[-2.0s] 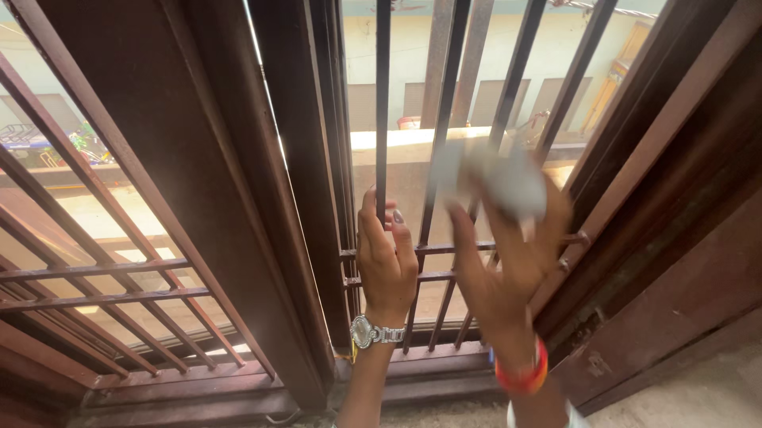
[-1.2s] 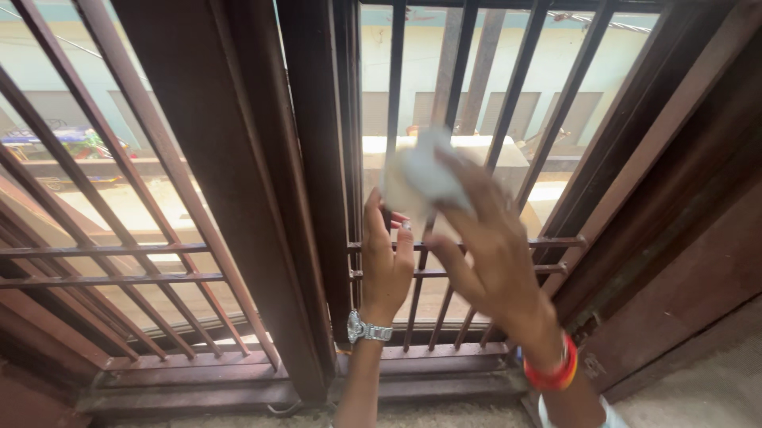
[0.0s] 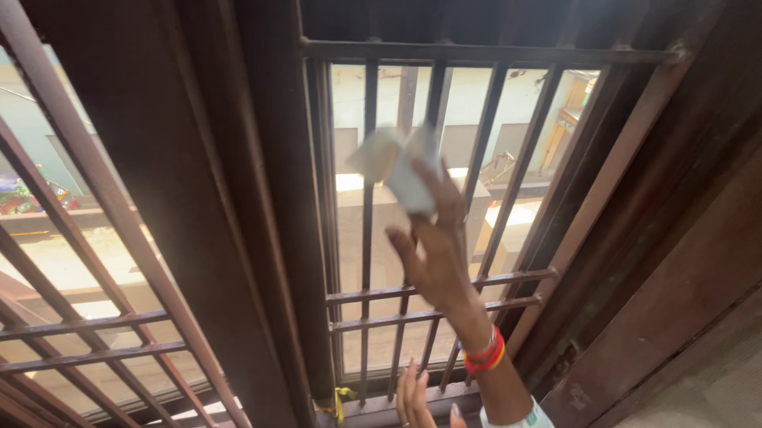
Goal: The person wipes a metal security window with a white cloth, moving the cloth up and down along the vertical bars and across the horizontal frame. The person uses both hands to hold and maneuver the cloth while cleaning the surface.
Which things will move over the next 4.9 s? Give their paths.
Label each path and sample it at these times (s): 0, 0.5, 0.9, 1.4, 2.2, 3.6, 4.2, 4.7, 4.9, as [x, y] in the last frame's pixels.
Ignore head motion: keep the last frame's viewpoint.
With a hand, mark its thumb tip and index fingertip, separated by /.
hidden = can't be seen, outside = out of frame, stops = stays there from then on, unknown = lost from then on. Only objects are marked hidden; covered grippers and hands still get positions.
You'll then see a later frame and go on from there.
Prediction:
white cloth: [399, 166] [534, 156] [477, 139] [476, 248] [522, 273] [476, 166] [453, 125] [436, 163] [436, 189]
left hand: [452, 395]/[422, 369] [458, 221]/[432, 185] [441, 164]/[423, 134] [458, 189]/[425, 156] [504, 274]/[497, 254] [466, 184]/[490, 162] [472, 165]/[480, 143] [424, 190]/[439, 166] [426, 230]/[433, 200]
right hand: [382, 233]/[395, 218] [523, 214]/[521, 177] [476, 214]/[456, 173] [479, 288]/[462, 274] [571, 313]/[535, 290] [479, 252]/[499, 223] [480, 253]/[504, 223] stops

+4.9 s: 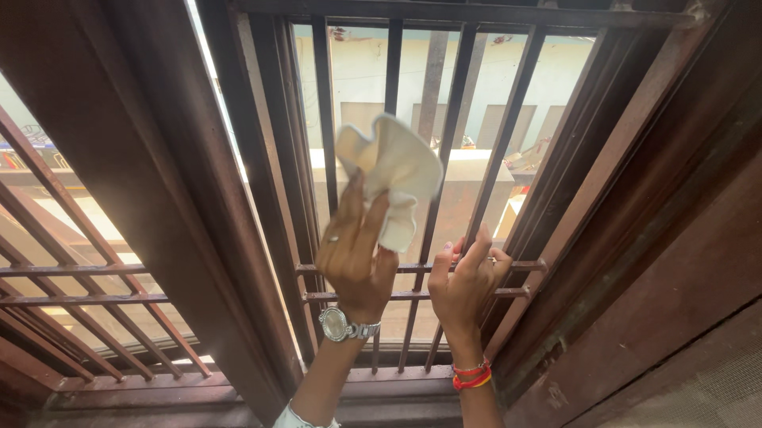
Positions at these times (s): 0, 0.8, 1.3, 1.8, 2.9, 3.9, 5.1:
white cloth: [391, 176] [401, 188] [380, 254] [399, 231] [393, 241] [390, 284] [417, 138]
left hand: [379, 219]/[384, 188] [399, 199]/[403, 168] [374, 293]/[369, 236] [380, 217]/[378, 200] [388, 235]/[378, 223] [400, 312]/[394, 290] [377, 135]/[347, 107]
right hand: [449, 248]/[478, 218] [449, 251]/[477, 221] [448, 251]/[478, 222] [446, 250]/[475, 221] [446, 252]/[474, 223] [446, 356]/[451, 307] [428, 167]/[479, 113]

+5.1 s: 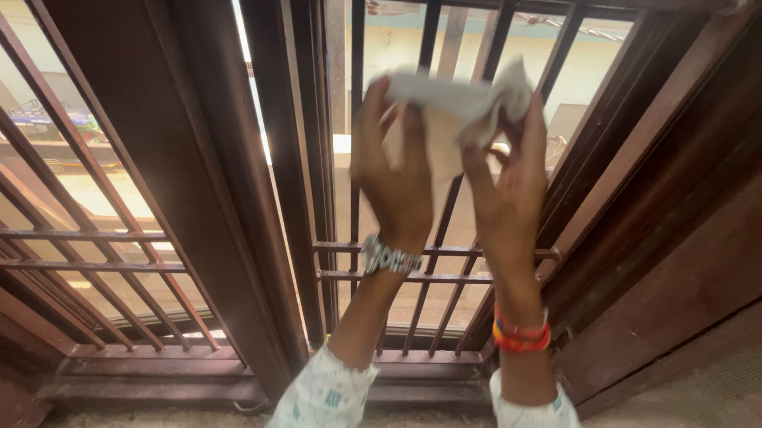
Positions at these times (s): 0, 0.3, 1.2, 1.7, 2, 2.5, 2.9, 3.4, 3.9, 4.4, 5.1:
white cloth: [455, 113] [464, 59] [452, 106] [444, 137] [442, 160] [436, 191] [433, 222] [477, 250] [454, 131] [408, 91] [328, 161]
left hand: [414, 108]/[385, 79] [444, 60]/[427, 46] [435, 108]/[424, 109] [428, 137]/[417, 136] [421, 159]/[414, 160] [414, 187]/[407, 181] [407, 221]/[392, 197] [464, 298]/[461, 255] [411, 190]/[398, 165] [397, 198]/[406, 190] [419, 224]/[403, 191]
right hand: [467, 142]/[520, 90] [481, 60]/[487, 59] [461, 115]/[468, 110] [448, 149]/[464, 140] [444, 172]/[458, 170] [437, 206]/[458, 198] [443, 233]/[458, 217] [476, 271]/[497, 237] [454, 174]/[428, 153] [412, 104]/[389, 77] [351, 186]/[312, 164]

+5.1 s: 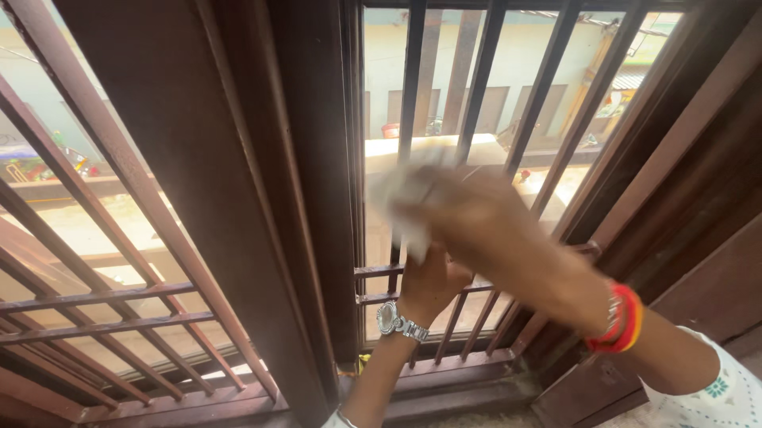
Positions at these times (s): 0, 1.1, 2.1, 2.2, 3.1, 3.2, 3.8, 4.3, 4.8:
white cloth: [405, 196] [540, 216] [621, 154] [591, 187] [552, 274] [553, 292] [514, 277] [534, 260] [495, 265]
right hand: [428, 219]/[393, 201] [546, 215]/[516, 216] [614, 132]/[645, 120] [593, 170]/[609, 162] [555, 285]/[567, 267] [556, 290]/[576, 277] [523, 255]/[543, 260] [533, 249]/[546, 235] [482, 259]/[495, 254]

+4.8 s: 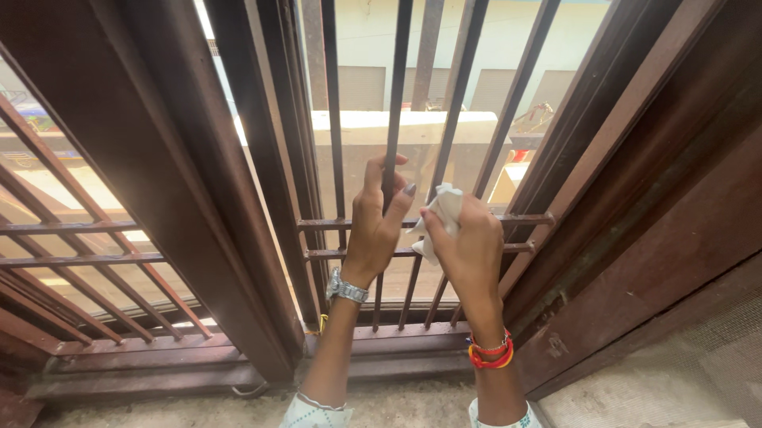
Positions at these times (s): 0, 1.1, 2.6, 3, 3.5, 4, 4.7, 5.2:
white cloth: [438, 218] [380, 253] [481, 211] [471, 214] [520, 215] [518, 213] [519, 212] [514, 231]
left hand: [408, 186]/[402, 162] [354, 197]/[367, 177] [397, 190]/[399, 165] [402, 193]/[401, 169] [408, 195]/[403, 166] [417, 204]/[383, 158] [410, 199]/[380, 157] [402, 194]/[374, 158]
right hand: [425, 210]/[439, 207] [371, 257]/[363, 229] [473, 205]/[496, 190] [460, 217]/[476, 197] [505, 205]/[528, 189] [498, 221]/[512, 190] [496, 218]/[517, 200] [505, 226]/[523, 192]

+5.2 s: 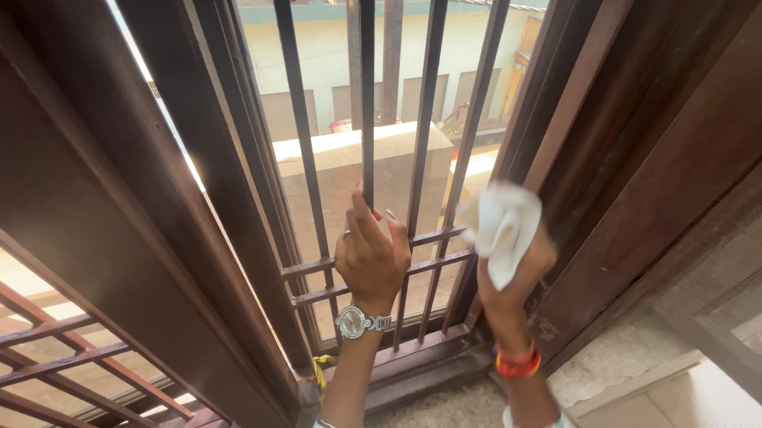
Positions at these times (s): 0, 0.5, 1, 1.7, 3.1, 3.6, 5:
white cloth: [502, 228] [484, 69] [459, 178] [461, 202] [460, 207] [473, 211] [439, 29]
right hand: [493, 225]/[503, 192] [467, 57]/[483, 45] [445, 176]/[455, 155] [447, 210]/[452, 188] [448, 215]/[454, 188] [456, 207]/[471, 180] [409, 6]/outside

